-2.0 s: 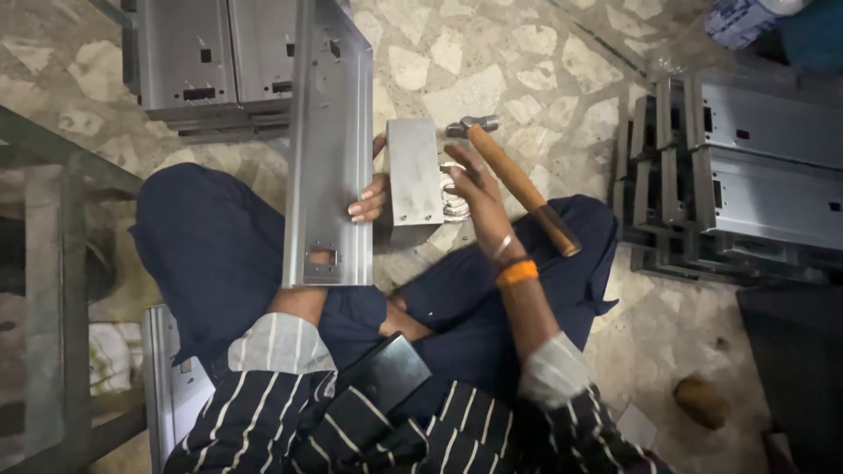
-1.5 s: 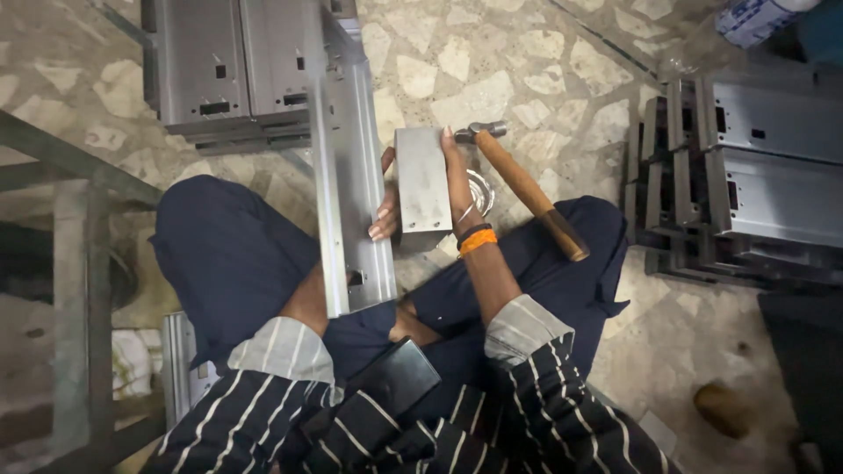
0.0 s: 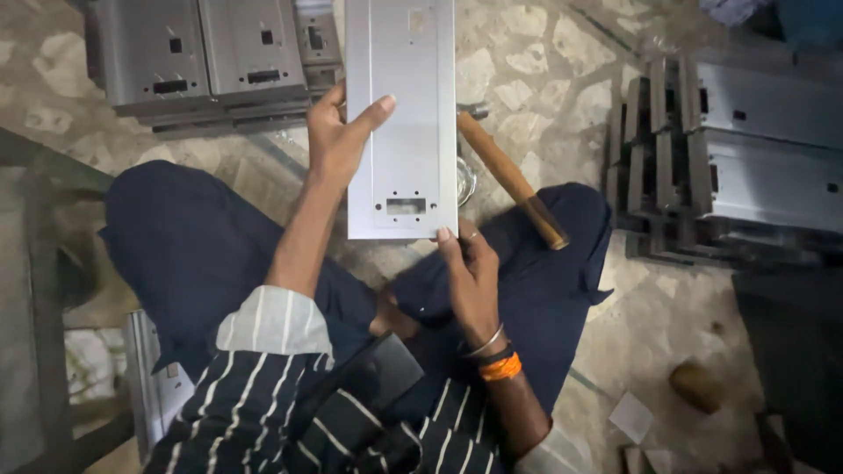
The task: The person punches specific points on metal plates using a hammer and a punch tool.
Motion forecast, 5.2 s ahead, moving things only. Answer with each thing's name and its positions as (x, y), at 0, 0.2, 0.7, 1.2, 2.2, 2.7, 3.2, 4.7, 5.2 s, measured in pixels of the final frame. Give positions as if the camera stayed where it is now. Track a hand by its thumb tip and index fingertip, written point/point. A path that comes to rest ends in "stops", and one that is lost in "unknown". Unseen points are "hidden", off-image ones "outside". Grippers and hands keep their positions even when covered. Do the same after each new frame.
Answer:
grey metal plate with cutouts: (402, 99) (400, 102) (400, 107) (401, 109) (400, 105) (398, 112) stops
wooden-handled hammer: (507, 174) (507, 174) (507, 174) (507, 174) (505, 179) (529, 197) (537, 267) (459, 288) (469, 289)
left hand: (388, 103)/(381, 82) (387, 104)/(380, 87) (387, 108)/(379, 87) (388, 113)/(379, 90) (388, 114)/(377, 98) (388, 119)/(380, 105) stops
right hand: (442, 235)/(436, 223) (440, 233)/(439, 219) (439, 234)/(436, 217) (444, 237)/(440, 222) (485, 172)/(497, 148) (500, 205)/(517, 184) (502, 288)/(522, 281) (447, 308)/(469, 297) (456, 308)/(474, 294)

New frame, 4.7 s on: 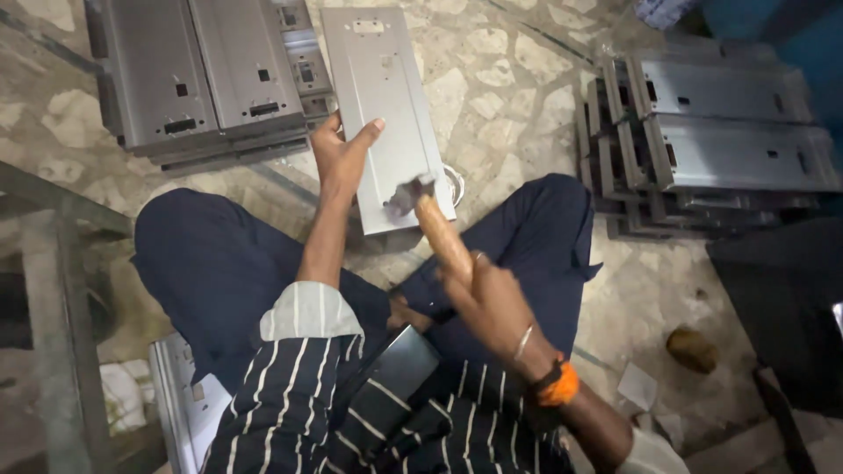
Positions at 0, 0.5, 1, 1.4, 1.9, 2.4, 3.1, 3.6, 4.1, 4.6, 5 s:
grey metal plate with cutouts: (387, 118) (385, 116) (388, 120) (391, 118) (323, 107) (306, 119) (303, 125) (304, 123) (305, 130) (302, 129) (289, 122)
wooden-handled hammer: (456, 261) (465, 261) (484, 164) (490, 177) (494, 136) stops
left hand: (379, 124)/(369, 114) (378, 122)/(368, 110) (379, 123)/(369, 121) (382, 122)/(371, 117) (303, 104)/(343, 94) (311, 133)/(366, 119) (312, 131)/(362, 122) (316, 131)/(363, 122) (313, 138)/(358, 125) (314, 135)/(348, 137) (311, 127)/(344, 135)
right hand: (448, 280)/(467, 269) (455, 279)/(470, 265) (479, 181)/(485, 160) (492, 189)/(492, 171) (450, 104)/(423, 120) (436, 194)/(440, 193) (428, 191)/(436, 187) (422, 195)/(425, 188) (421, 188)/(427, 186) (418, 191)/(419, 183) (393, 197)/(391, 170)

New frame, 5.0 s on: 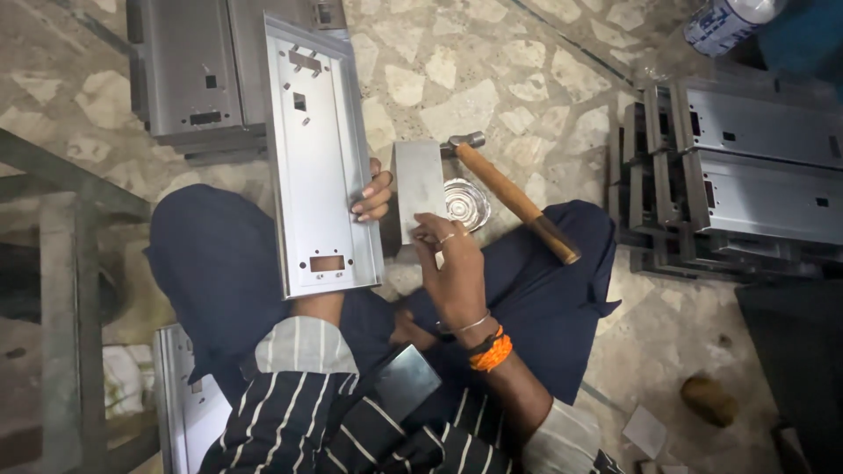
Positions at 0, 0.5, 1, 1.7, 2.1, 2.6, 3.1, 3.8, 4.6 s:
grey metal plate with cutouts: (321, 158) (321, 161) (325, 160) (333, 171) (364, 145) (417, 151) stops
left hand: (343, 162)/(374, 172) (339, 160)/(369, 169) (345, 173)/(374, 181) (347, 169)/(384, 174) (340, 152)/(374, 152) (404, 163)/(397, 150) stops
right hand: (417, 243)/(417, 218) (455, 236)/(463, 229) (439, 239)/(444, 215) (441, 245)/(453, 218) (438, 275)/(434, 263) (451, 269)/(460, 249) (451, 270)/(464, 247) (453, 268)/(462, 247) (458, 265)/(464, 247)

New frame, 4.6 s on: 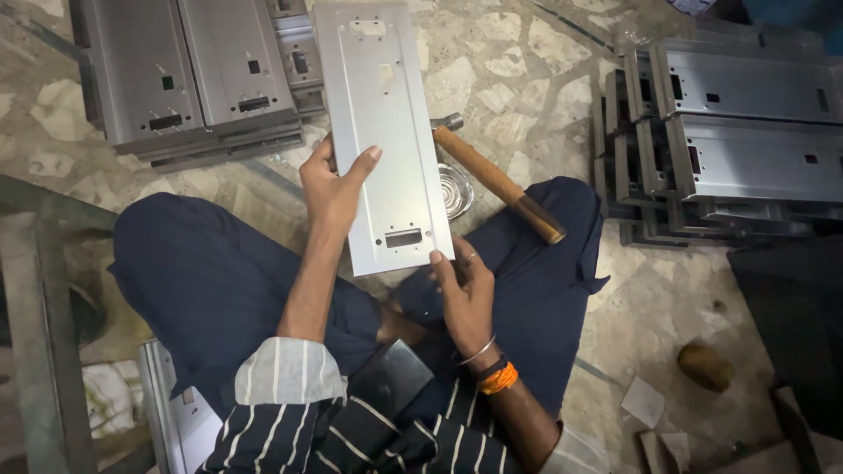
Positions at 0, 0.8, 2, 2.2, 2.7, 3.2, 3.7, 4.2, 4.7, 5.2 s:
wooden-handled hammer: (493, 179) (487, 149) (444, 288) (461, 276) (451, 282) (642, 255) (766, 243) (633, 234) (504, 242) (466, 257)
right hand: (436, 254)/(442, 234) (473, 154)/(484, 140) (437, 305)/(465, 293) (447, 295)/(467, 275) (443, 291)/(470, 278) (554, 251)/(577, 233) (622, 225)/(621, 226) (581, 233)/(596, 229) (466, 254)/(495, 246) (452, 259)/(476, 266)

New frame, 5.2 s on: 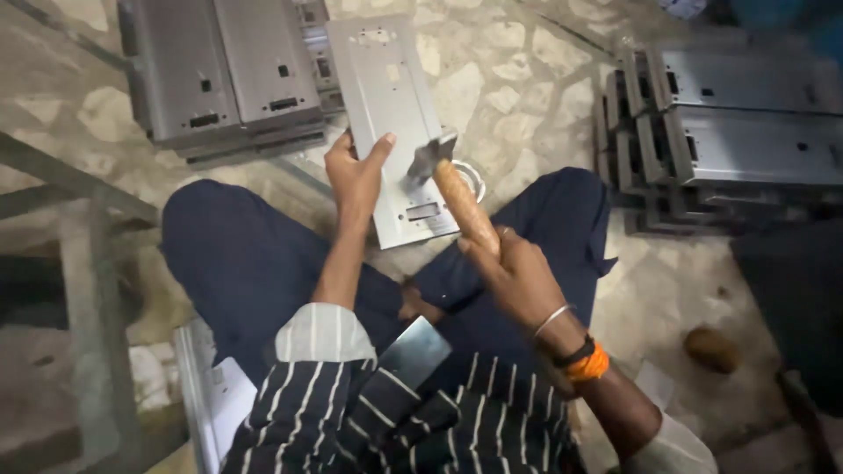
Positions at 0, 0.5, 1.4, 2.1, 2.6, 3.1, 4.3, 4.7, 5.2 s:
grey metal plate with cutouts: (390, 130) (397, 120) outside outside outside outside outside stops
wooden-handled hammer: (479, 234) (491, 150) (519, 156) stops
left hand: (388, 139)/(378, 132) (386, 130)/(376, 124) (274, 21)/(275, 7) (240, 40)/(256, 32) (239, 40)/(255, 35) (245, 48)/(252, 40) (372, 134)/(382, 140) (374, 139)/(381, 142) (378, 139)/(383, 142)
right hand: (465, 243)/(487, 253) (500, 165)/(492, 140) outside outside outside outside (465, 183)/(466, 182) (467, 169)/(461, 158) (458, 168)/(455, 162)

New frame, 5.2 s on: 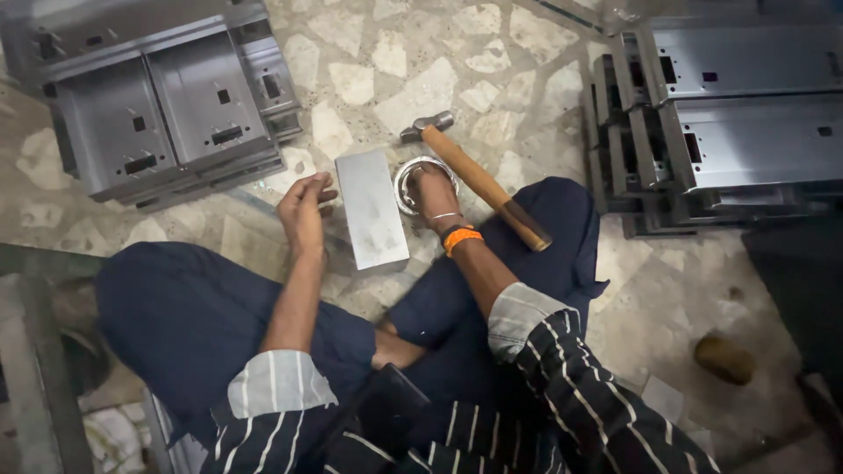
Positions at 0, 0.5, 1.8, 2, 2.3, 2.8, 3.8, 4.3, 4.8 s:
grey metal plate with cutouts: (764, 140) (764, 140) (764, 140) (764, 140) (764, 140) (764, 140) (764, 140) (810, 187) (694, 219)
small metal stud: hidden hidden hidden (390, 234) (396, 238) (389, 249) (393, 267) stops
left hand: (319, 178)/(326, 177) (318, 179)/(324, 177) (314, 184)/(320, 182) (314, 184)/(319, 183) (315, 185)/(321, 181) (316, 182)/(322, 180) (289, 165)/(285, 152) (557, 302)/(562, 285) (585, 260)/(578, 238)
right hand: (415, 188)/(412, 181) (418, 181)/(419, 173) (354, 271)/(355, 263) (389, 245)/(394, 239) (400, 251)/(397, 240) (393, 264)/(377, 237) (486, 250)/(492, 244) (672, 227)/(718, 206) (592, 299)/(608, 288)

